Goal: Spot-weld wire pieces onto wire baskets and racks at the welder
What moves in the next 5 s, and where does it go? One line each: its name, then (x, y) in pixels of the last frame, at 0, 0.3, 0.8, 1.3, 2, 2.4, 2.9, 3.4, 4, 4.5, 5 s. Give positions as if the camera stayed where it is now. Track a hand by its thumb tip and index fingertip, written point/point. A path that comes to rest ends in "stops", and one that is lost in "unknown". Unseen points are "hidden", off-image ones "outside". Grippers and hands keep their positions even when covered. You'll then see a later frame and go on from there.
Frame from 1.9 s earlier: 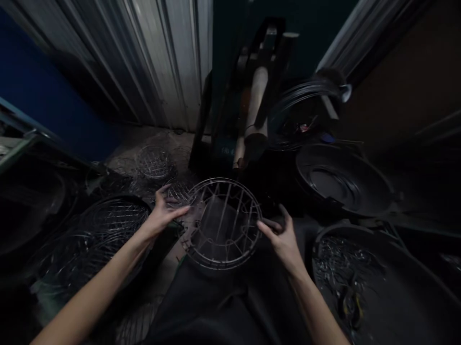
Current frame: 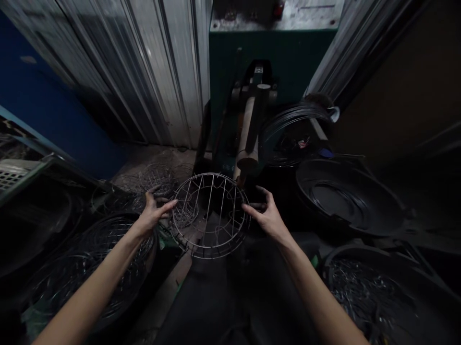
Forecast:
left hand: (175, 200)/(161, 186) (177, 197)/(164, 185) (177, 199)/(164, 187) (180, 200)/(166, 189) (179, 203)/(165, 191) (180, 206)/(168, 196) (179, 189)/(166, 177) (180, 193)/(167, 182) (181, 196)/(168, 184) stops
right hand: (243, 202)/(256, 186) (243, 200)/(251, 184) (243, 198)/(248, 182) (244, 197)/(247, 181) (245, 200)/(246, 185) (244, 199)/(247, 185) (243, 199)/(247, 187) (245, 195)/(246, 184) unknown

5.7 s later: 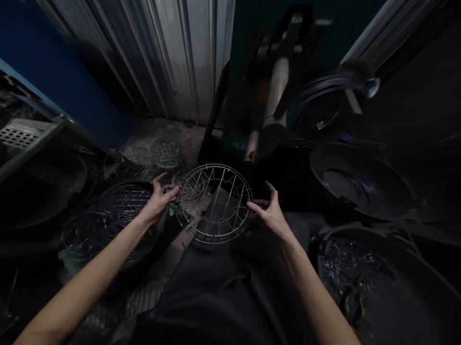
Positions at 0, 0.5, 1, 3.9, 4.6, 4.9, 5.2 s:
round wire rack with crossbars: (214, 203) (226, 240) (246, 235) (160, 161) (168, 153) stops
left hand: (177, 186)/(165, 174) (179, 238)/(183, 234) (230, 255)/(230, 249) (122, 167)/(124, 160) (241, 216)/(243, 201) (241, 212)/(239, 200) (236, 211)/(234, 199)
right hand: (247, 200)/(265, 182) (245, 239)/(257, 220) (256, 259)/(256, 251) unknown

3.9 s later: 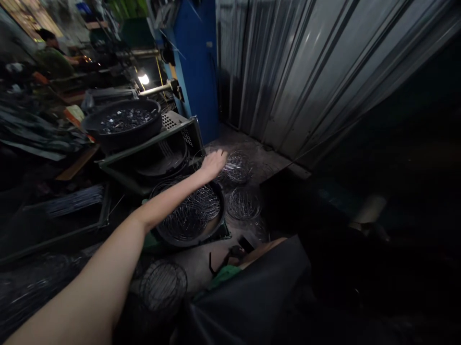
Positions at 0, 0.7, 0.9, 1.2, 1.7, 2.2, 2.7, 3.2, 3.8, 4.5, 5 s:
round wire basket frame with loops: hidden (335, 326) (329, 324) (340, 321) (339, 331) (343, 329) (320, 320) (316, 318) (321, 317) (332, 323) (344, 327)
large wire ring: hidden hidden hidden outside outside outside (320, 323) (316, 318) (321, 317) (333, 322) (345, 326)
left hand: (226, 165)/(228, 161) (327, 288)/(334, 270) (325, 281)/(325, 264) (318, 275)/(317, 258) (324, 274)/(320, 255) (329, 249)/(334, 253) (280, 256)/(291, 250) (276, 254)/(285, 249) (284, 256)/(285, 250) (303, 269)/(299, 269) (289, 258)/(293, 264)

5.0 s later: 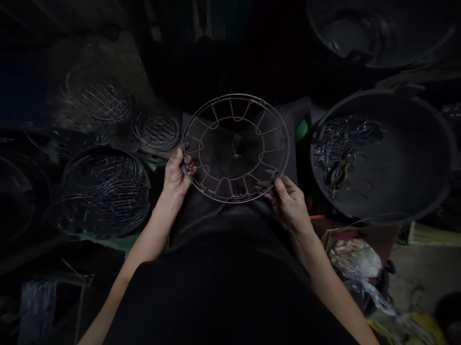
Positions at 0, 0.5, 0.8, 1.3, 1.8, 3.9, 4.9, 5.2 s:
round wire basket frame with loops: (236, 149) (241, 163) (240, 163) (242, 158) (233, 152) (231, 138) (190, 45) outside
large wire ring: (236, 148) (241, 163) (240, 162) (242, 153) (234, 148) (230, 134) (188, 40) outside
short bent wire piece: hidden hidden hidden hidden hidden hidden (224, 78) (210, 52)
left hand: (184, 147)/(188, 148) (195, 166)/(196, 167) (190, 159)/(189, 168) (184, 133)/(183, 148) (192, 127)/(193, 116) (187, 166)/(189, 131) (207, 115)/(177, 60) (193, 89)/(158, 31)
right hand: (276, 178)/(270, 175) (266, 201)/(273, 180) (276, 199)/(275, 182) (306, 147)/(293, 144) (342, 128)/(335, 123) (346, 136)/(349, 138) (226, 87)/(229, 97) (210, 61)/(217, 75)

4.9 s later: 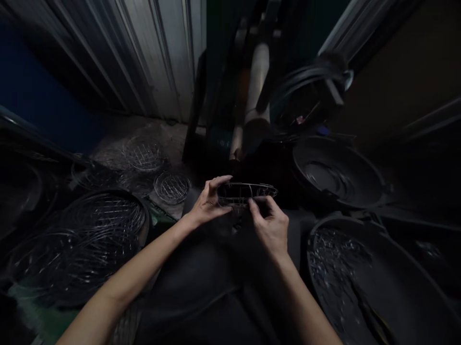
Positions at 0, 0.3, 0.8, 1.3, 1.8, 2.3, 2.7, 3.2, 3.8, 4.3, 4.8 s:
round wire basket frame with loops: (246, 195) (237, 175) (234, 166) (233, 161) (230, 159) (237, 161) (236, 165) (240, 191) (255, 218) (247, 196) (239, 179)
large wire ring: (246, 193) (237, 173) (234, 164) (233, 159) (230, 158) (237, 159) (236, 162) (240, 189) (256, 214) (247, 194) (239, 177)
short bent wire piece: (251, 194) (246, 178) (243, 172) (242, 168) (241, 166) (241, 166) hidden hidden hidden hidden hidden
short bent wire piece: hidden hidden hidden hidden hidden hidden hidden hidden (312, 232) (250, 193) (244, 180)
left hand: (233, 207)/(227, 178) (230, 192)/(225, 169) (228, 186)/(220, 165) (228, 183)/(220, 161) (228, 178)/(221, 157) (227, 177)/(222, 157) (221, 181)/(207, 151) (216, 199)/(217, 177) (228, 218)/(236, 190) (225, 206)/(238, 185) (222, 191)/(231, 169)
right hand: (252, 200)/(252, 203) (246, 184)/(246, 189) (242, 178)/(243, 182) (242, 174)/(243, 178) (241, 173)/(241, 176) (240, 174)/(240, 175) (265, 185)/(268, 177) (310, 253)/(313, 253) (314, 237)/(314, 239) (250, 198)/(251, 203) (244, 188)/(245, 190)

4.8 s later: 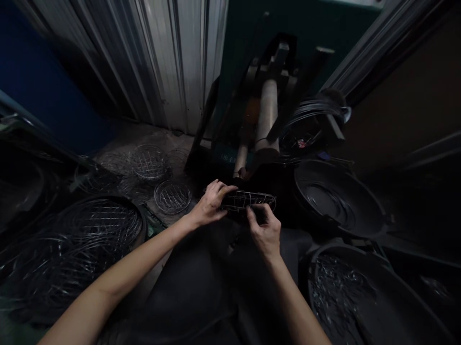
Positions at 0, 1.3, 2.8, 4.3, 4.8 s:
round wire basket frame with loops: (247, 202) (247, 186) (255, 238) (253, 210) (250, 198)
large wire ring: (247, 199) (247, 184) (256, 234) (253, 207) (250, 195)
short bent wire piece: (249, 200) (246, 187) hidden hidden hidden
short bent wire piece: hidden hidden hidden (253, 205) (248, 194)
left hand: (225, 209)/(237, 188) (227, 193)/(235, 177) (237, 245)/(246, 205) (233, 217)/(242, 196) (231, 205)/(237, 185)
right hand: (249, 208)/(249, 210) (245, 194)/(246, 196) (326, 314)/(328, 311) (252, 211)/(253, 215) (247, 201)/(248, 204)

